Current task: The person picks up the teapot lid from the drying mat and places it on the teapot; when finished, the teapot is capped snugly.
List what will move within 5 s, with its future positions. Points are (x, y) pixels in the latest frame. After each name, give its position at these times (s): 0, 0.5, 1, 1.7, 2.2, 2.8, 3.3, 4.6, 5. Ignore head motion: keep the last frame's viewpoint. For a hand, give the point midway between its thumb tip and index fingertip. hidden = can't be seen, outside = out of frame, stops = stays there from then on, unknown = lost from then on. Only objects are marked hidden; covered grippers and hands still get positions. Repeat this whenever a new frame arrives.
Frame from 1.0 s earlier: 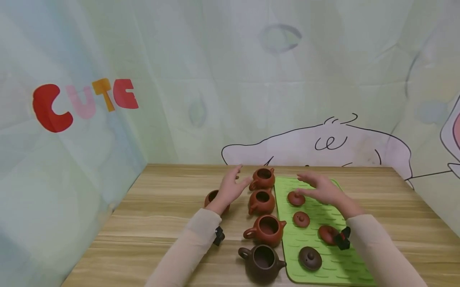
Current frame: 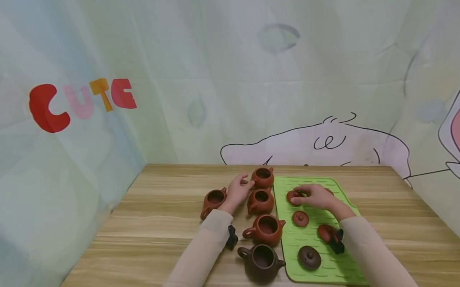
red clay teapot lid: (294, 198) (295, 198) (294, 199) (298, 192) (289, 181) (274, 172) (266, 169) (262, 173) (262, 174)
right hand: (283, 193) (284, 195) (285, 194) (288, 188) (280, 176) (266, 168) (258, 166) (253, 169) (253, 170)

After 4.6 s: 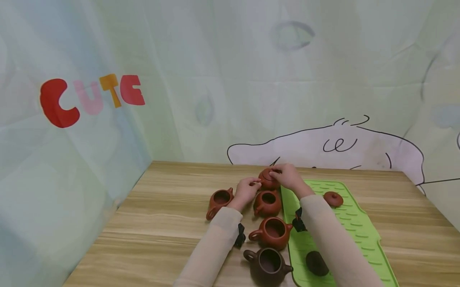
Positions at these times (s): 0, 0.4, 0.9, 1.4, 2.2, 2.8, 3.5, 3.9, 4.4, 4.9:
left hand: (252, 181) (252, 181) (248, 177) (232, 175) (203, 193) (202, 204) (204, 209) stops
right hand: (261, 170) (260, 170) (271, 162) (300, 164) (318, 180) (319, 188) (321, 193) (322, 194) (322, 194) (320, 191)

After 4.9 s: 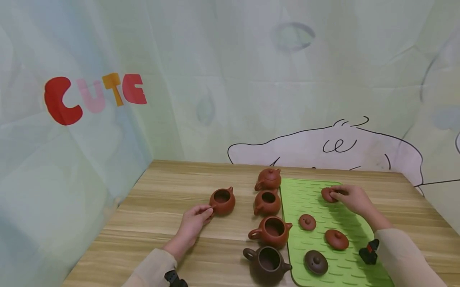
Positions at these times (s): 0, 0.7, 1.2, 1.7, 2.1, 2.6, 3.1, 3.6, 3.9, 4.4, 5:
red clay teapot lid: (330, 195) (311, 183) (288, 178) (260, 176) (240, 181) (227, 187) (223, 192) stops
left hand: (205, 208) (205, 208) (204, 208) (204, 208) (205, 208) (205, 208) (205, 208) (205, 208) (205, 208) (205, 209) (203, 199)
right hand: (320, 191) (301, 179) (279, 174) (252, 174) (231, 179) (218, 182) (213, 187) (212, 191) (213, 193) (213, 194) (223, 181)

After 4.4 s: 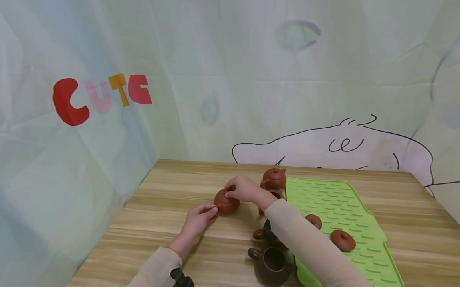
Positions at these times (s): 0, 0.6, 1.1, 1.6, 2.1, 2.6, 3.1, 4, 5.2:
small red clay teapot lid: (314, 222) (314, 222) (314, 222) (314, 222) (314, 222) (313, 222) (313, 222) (311, 216) (284, 194)
left hand: (209, 208) (208, 198) (229, 198) (246, 203) (254, 204) stops
right hand: (217, 193) (227, 180) (271, 177) (298, 198) (299, 207) (300, 217) (299, 220) (298, 214) (273, 192)

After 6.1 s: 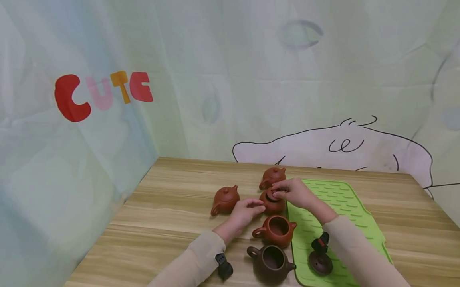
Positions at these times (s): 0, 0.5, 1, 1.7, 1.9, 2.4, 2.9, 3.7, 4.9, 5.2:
large red clay teapot lid: (341, 239) (341, 239) (341, 239) (341, 239) (341, 239) (341, 239) (341, 239) (341, 240) (339, 238) (334, 231)
left hand: (255, 205) (256, 205) (256, 205) (255, 204) (252, 205) (246, 215) (247, 220) (252, 227) stops
right hand: (263, 191) (263, 193) (262, 193) (263, 191) (268, 186) (295, 192) (322, 215) (328, 232) (327, 233) (322, 226)

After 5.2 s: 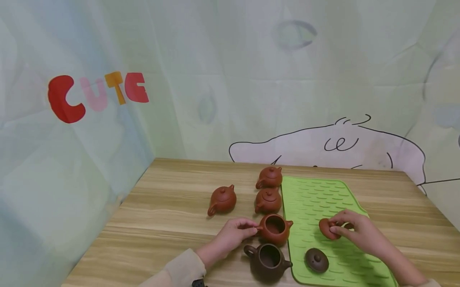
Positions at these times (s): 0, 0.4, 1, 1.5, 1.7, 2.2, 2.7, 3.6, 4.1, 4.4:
large red clay teapot lid: (330, 229) (315, 222) (292, 219) (279, 220) (277, 222) stops
left hand: (250, 227) (250, 227) (250, 227) (250, 227) (250, 227) (250, 227) (250, 227) (243, 221) (245, 232) (245, 237)
right hand: (319, 224) (305, 219) (281, 216) (269, 217) (266, 218) (264, 221) (263, 221) (281, 222) (300, 234) (304, 241)

